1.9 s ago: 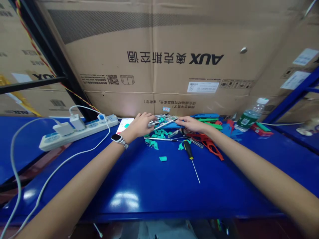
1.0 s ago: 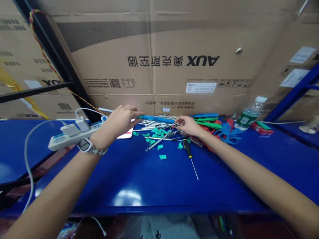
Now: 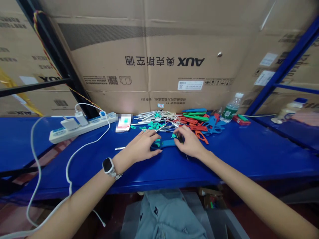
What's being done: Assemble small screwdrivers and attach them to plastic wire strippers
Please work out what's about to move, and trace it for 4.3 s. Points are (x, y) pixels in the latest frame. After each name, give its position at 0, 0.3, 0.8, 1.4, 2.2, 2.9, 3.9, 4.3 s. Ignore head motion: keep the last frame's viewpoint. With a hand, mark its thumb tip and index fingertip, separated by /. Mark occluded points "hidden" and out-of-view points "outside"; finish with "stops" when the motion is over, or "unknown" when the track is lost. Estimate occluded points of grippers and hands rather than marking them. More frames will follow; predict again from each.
blue plastic lighter-style handle: (166, 143) (171, 143) (166, 146) (164, 147) (163, 147) (159, 152) stops
black and yellow screwdriver: (180, 138) (180, 137) (178, 131) (180, 121) (175, 124) stops
silver metal tube: (121, 148) (127, 146) (124, 147) (118, 152) (118, 149) (114, 160) stops
left hand: (160, 150)/(160, 141) (166, 147)/(167, 144) (166, 144)/(166, 143) (167, 149)/(166, 144) (165, 149)/(165, 144) (169, 121)/(171, 116) (177, 115)/(172, 115) (178, 116)/(174, 116)
right hand: (174, 140)/(173, 136) (180, 141)/(185, 145) (176, 134)/(182, 136) (172, 126)/(178, 125) (164, 130)/(173, 129) (165, 132)/(164, 131) (162, 132)/(171, 130) (164, 133)/(167, 132)

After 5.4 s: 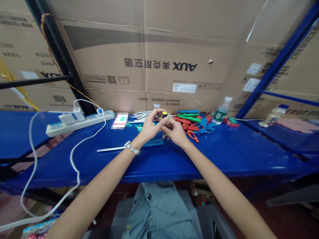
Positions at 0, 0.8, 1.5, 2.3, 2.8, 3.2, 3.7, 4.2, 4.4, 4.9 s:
black and yellow screwdriver: (164, 119) (163, 119) (162, 119) (164, 117) (164, 119) (162, 121) (160, 120) stops
left hand: (170, 118)/(164, 116) (169, 115)/(164, 117) (166, 113)/(167, 113) (167, 114)/(167, 113) (168, 116)/(167, 115) (164, 112)/(167, 117) (165, 114)/(166, 115) (163, 113)/(165, 114) (165, 117)/(160, 115) (165, 117)/(159, 115)
right hand: (156, 127)/(162, 127) (156, 127)/(160, 127) (157, 127)/(162, 130) (158, 125)/(165, 128) (154, 129)/(162, 127) (155, 129)/(160, 130) (154, 129)/(159, 132) (154, 128)/(157, 131) (152, 129)/(158, 128) (151, 128)/(159, 129)

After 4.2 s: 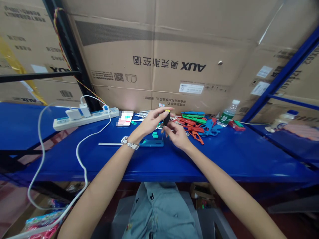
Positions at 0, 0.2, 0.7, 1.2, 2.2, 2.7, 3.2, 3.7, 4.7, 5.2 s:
blue plastic lighter-style handle: (151, 143) (151, 143) (151, 143) (151, 143) (155, 145) (150, 143) (150, 143) (154, 142) (164, 123) (166, 144)
black and yellow screwdriver: (166, 119) (165, 119) (163, 119) (164, 119) (175, 127) (171, 128) (166, 132) (161, 136) (156, 134) (156, 134)
silver metal tube: (111, 144) (111, 144) (111, 144) (111, 144) (111, 145) (103, 148) (103, 148) (104, 147) (143, 100) (150, 106)
small green plastic collar: (130, 145) (130, 145) (130, 145) (130, 145) (130, 145) (130, 145) (130, 145) (139, 134) (155, 113) (157, 123)
left hand: (171, 113)/(173, 113) (173, 116)/(168, 114) (173, 117)/(166, 114) (173, 115)/(166, 113) (163, 140)/(161, 142) (154, 126)/(150, 129) (154, 131)/(151, 132) (155, 146)/(152, 142) (157, 103)/(157, 108) (155, 106)/(157, 112)
right hand: (161, 127)/(163, 130) (159, 128)/(164, 128) (158, 127)/(165, 128) (158, 126)/(166, 128) (173, 132)/(175, 134) (170, 133)/(173, 135) (167, 135)/(169, 136) (159, 138)/(160, 132) (161, 126)/(163, 130) (153, 121)/(155, 128)

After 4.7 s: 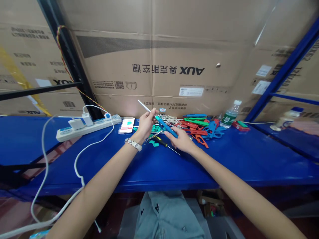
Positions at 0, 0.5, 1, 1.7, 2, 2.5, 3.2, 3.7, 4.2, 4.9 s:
blue plastic lighter-style handle: (167, 128) (170, 149) (172, 150) (172, 152) (172, 156) (175, 154) (175, 150) (168, 137) (166, 130) (165, 121)
silver metal tube: (145, 106) (152, 112) (154, 113) (156, 113) (156, 124) (160, 115) (163, 116) (149, 107) (152, 105) (150, 108)
small green plastic collar: (157, 118) (160, 128) (161, 127) (161, 125) (151, 116) (140, 106) hidden hidden hidden hidden
left hand: (159, 108)/(159, 113) (157, 111)/(159, 117) (164, 116)/(164, 123) (167, 118)/(168, 126) (154, 105)/(155, 114) (140, 96)/(141, 106) (167, 125)/(163, 130) (157, 112)/(158, 117) (165, 123)/(166, 120) (163, 115)/(162, 117)
right hand: (164, 131)/(166, 135) (156, 127)/(158, 134) (159, 125)/(159, 134) (160, 126)/(160, 131) (156, 128)/(154, 133) (161, 125)/(163, 133) (163, 122)/(162, 127) (162, 123)/(154, 132) (161, 126)/(160, 127) (161, 119)/(159, 120)

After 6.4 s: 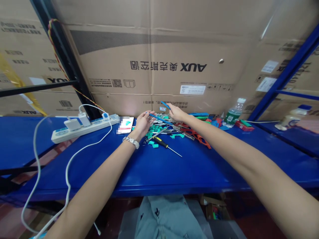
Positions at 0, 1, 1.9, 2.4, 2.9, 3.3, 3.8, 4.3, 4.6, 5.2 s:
blue plastic lighter-style handle: (167, 107) (168, 118) (184, 116) (191, 110) (189, 113) (197, 114) stops
left hand: (150, 112)/(150, 111) (159, 113)/(159, 111) (182, 112)/(178, 112) (186, 110)/(186, 109) (178, 113)/(181, 112) (128, 123)/(129, 123) (124, 124)/(126, 125) (146, 135)/(145, 135) (152, 144)/(152, 142) (146, 137)/(147, 137)
right hand: (169, 111)/(164, 106) (163, 118)/(161, 119) (184, 119)/(181, 115) (195, 110)/(192, 108) (189, 112)/(186, 111) (142, 123)/(138, 123) (133, 125)/(129, 125) (156, 132)/(157, 133) (163, 146)/(167, 146) (166, 148)/(167, 145)

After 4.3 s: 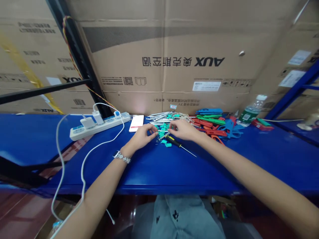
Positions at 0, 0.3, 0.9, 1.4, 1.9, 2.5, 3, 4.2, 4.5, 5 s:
black and yellow screwdriver: (174, 141) (174, 140) (173, 141) (172, 140) (173, 140) (175, 136) (177, 137) (181, 139) stops
red plastic handle shell: hidden hidden hidden hidden hidden hidden hidden (204, 129) (203, 127) (178, 138)
left hand: (158, 133)/(157, 133) (165, 142)/(165, 140) (157, 135)/(159, 136) (155, 121)/(155, 122) (155, 122)/(154, 124) (166, 126)/(166, 127) (172, 144)/(170, 144) (193, 131)/(194, 132) (197, 131)/(198, 126) (171, 130)/(169, 137)
right hand: (168, 131)/(169, 131) (176, 145)/(179, 144) (179, 146)/(179, 144) (178, 146)/(179, 144) (177, 146)/(179, 144) (179, 142)/(181, 140) (179, 141)/(182, 140) (208, 133)/(204, 127) (207, 131)/(202, 128) (180, 143)/(175, 135)

